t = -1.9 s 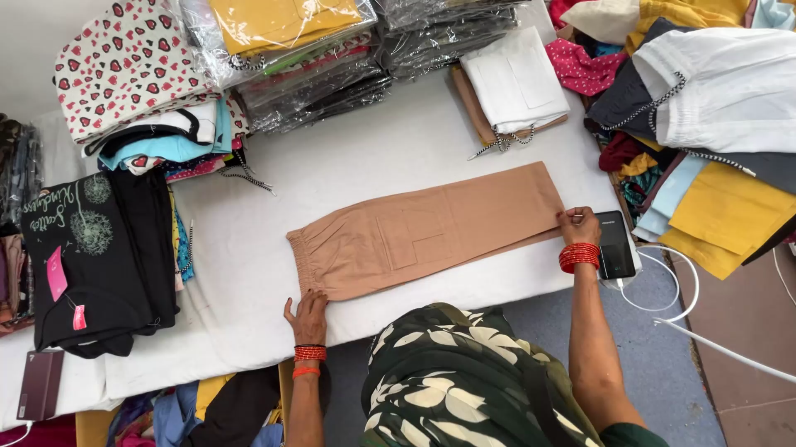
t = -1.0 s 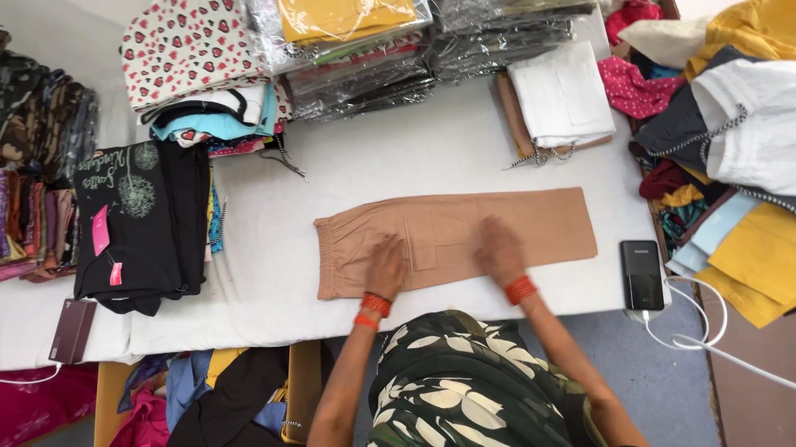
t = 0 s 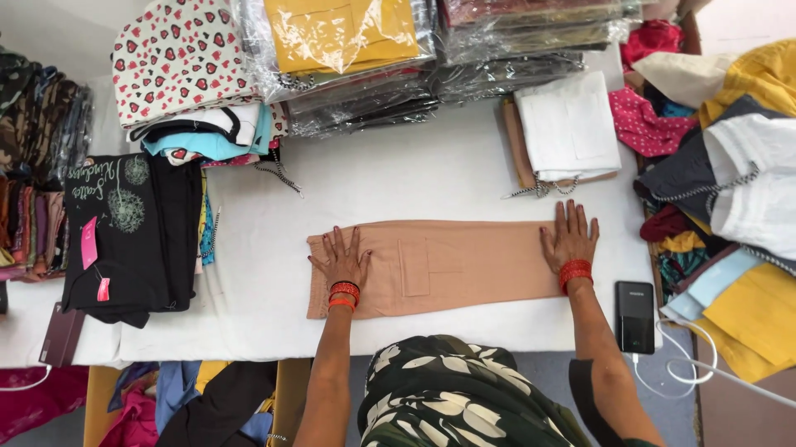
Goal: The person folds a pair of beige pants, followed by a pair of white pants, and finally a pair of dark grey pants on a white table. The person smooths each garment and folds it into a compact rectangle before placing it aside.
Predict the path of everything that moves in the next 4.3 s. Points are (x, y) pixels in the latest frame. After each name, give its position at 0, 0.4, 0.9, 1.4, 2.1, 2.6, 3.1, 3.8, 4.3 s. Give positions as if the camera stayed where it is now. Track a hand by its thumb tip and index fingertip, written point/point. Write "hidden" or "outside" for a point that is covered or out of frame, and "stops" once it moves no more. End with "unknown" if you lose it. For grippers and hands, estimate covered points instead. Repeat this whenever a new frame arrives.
beige cargo pants: (448, 264) (444, 265) (447, 265) (440, 266) (402, 267) (399, 265) (400, 265) (418, 260) (439, 260)
left hand: (369, 251)/(356, 227) (374, 273)/(358, 248) (390, 277)/(380, 252) (397, 268)/(399, 258) (398, 254)/(403, 258) (384, 269)/(375, 254) (403, 275)/(392, 253) (416, 269)/(410, 250) (458, 263)/(461, 250)
right hand: (543, 228)/(562, 202) (557, 247)/(596, 238) (561, 266)/(599, 265) (550, 258)/(561, 257) (487, 290)/(488, 276) (481, 278)/(486, 264) (460, 261)/(479, 258) (480, 258)/(485, 251) (484, 256)/(489, 245)

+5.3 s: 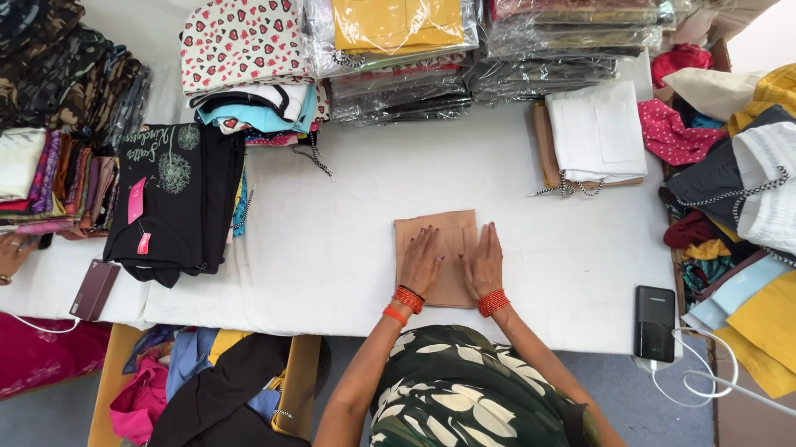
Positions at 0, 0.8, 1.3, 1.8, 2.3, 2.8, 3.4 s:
beige cargo pants: (439, 256) (439, 259) (438, 260) (438, 254) (474, 226) (595, 132) (605, 132)
left hand: (441, 255)/(436, 229) (398, 260)/(394, 243) (407, 254)/(394, 249) (412, 262)/(404, 265) (491, 214)/(481, 196) (556, 148)/(546, 141) (526, 176)/(523, 170)
right hand: (457, 253)/(481, 225) (471, 245)/(478, 248) (439, 272)/(453, 236) (445, 299)/(441, 269) (557, 254)/(569, 232) stops

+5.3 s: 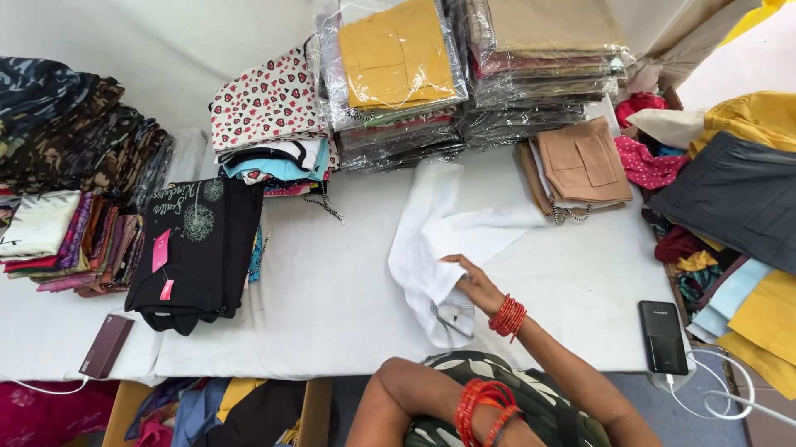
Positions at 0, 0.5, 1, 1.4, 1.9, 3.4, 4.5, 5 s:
white drawstring pants: (442, 245) (471, 227) (472, 250) (443, 254) (422, 272) (441, 247) (433, 252) (438, 239)
right hand: (453, 282)/(439, 261) (520, 215)/(497, 204) (501, 246)/(524, 183) (468, 293)/(475, 238) (546, 237)/(549, 221) (581, 268)/(578, 258) (587, 246)/(575, 240) (587, 259)/(575, 250)

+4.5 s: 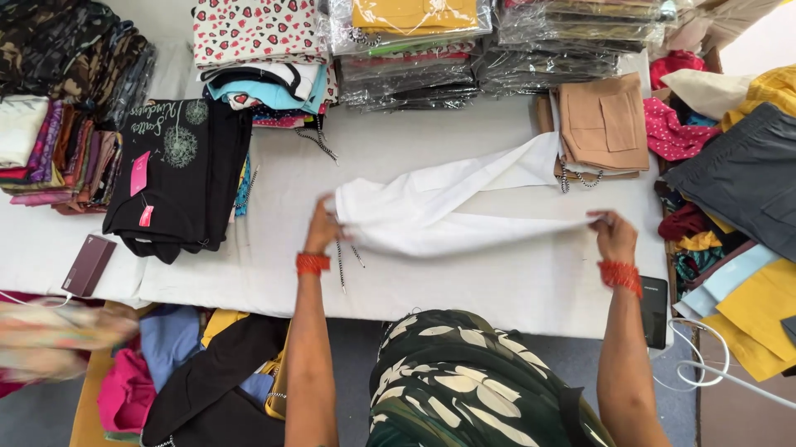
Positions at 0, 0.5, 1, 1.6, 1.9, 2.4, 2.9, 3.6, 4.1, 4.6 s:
white drawstring pants: (442, 209) (449, 197) (440, 221) (439, 224) (438, 227) (440, 225) (441, 235) (447, 239) (437, 238) (438, 238)
left hand: (345, 227)/(332, 193) (337, 218)/(332, 193) (340, 258)/(342, 242) (447, 266)/(450, 248) (395, 289)/(395, 268) (357, 279)/(364, 271) (354, 295)/(366, 288) (424, 242)/(434, 221) (449, 263)/(456, 246) (438, 264)/(449, 254)
right hand: (603, 221)/(591, 214) (599, 235)/(588, 224) (595, 265)/(579, 253) (451, 268)/(460, 238) (572, 232)/(591, 212) (569, 250)/(597, 250) (568, 260)/(586, 263) (502, 231)/(515, 212) (434, 180)/(424, 177) (510, 201)/(516, 189)

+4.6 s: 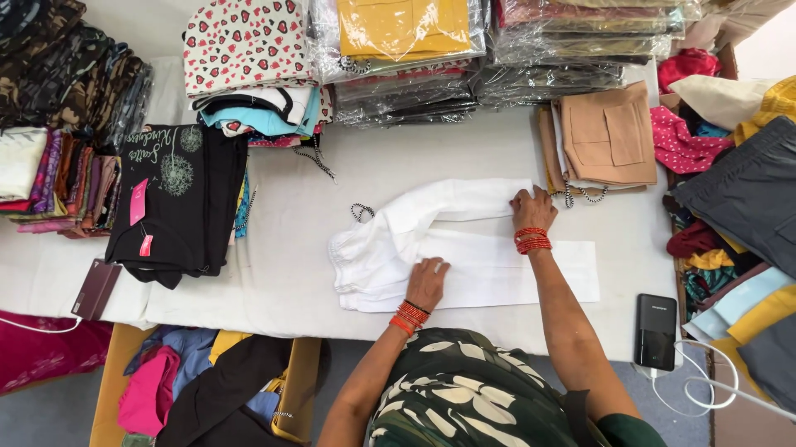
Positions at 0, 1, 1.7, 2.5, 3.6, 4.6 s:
white drawstring pants: (435, 248) (450, 271) (449, 264) (447, 266) (444, 258) (451, 258)
left hand: (435, 275)/(447, 265) (376, 222)/(383, 216) (378, 225)/(371, 224) (365, 262)/(357, 223) (356, 218)/(354, 214) (367, 221)/(340, 199)
right hand: (510, 207)/(516, 196) (568, 243)/(569, 227) (580, 242)/(587, 240) (577, 250)/(597, 259) (585, 244)/(597, 247) (588, 242)/(599, 239)

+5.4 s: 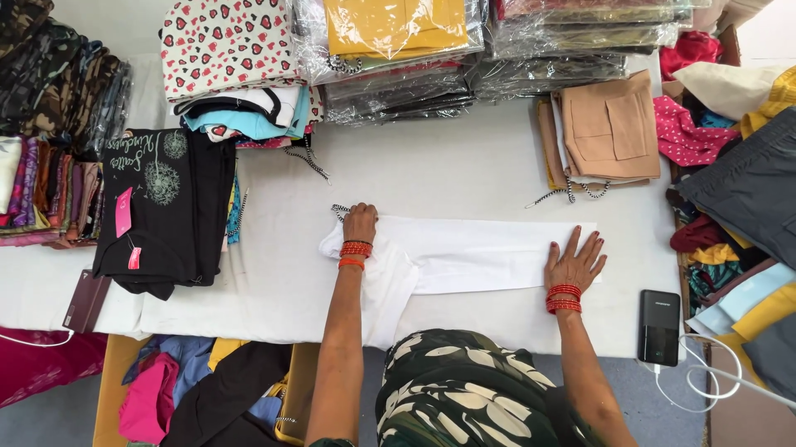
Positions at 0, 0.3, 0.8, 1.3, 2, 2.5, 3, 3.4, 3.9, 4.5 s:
left hand: (373, 216)/(372, 216) (373, 215)/(371, 210) (376, 210)/(370, 208) (374, 207)/(375, 203) (421, 229)/(409, 203) (422, 214)/(410, 189) (417, 289)/(416, 275) (403, 307)/(409, 296) (355, 345)/(342, 329) (389, 226)/(386, 210)
right hand: (553, 242)/(582, 224) (552, 242)/(578, 226) (424, 255)/(430, 221) (397, 244)/(403, 215) (541, 230)/(563, 207) (579, 225)/(606, 206) (548, 254)/(573, 233) stops

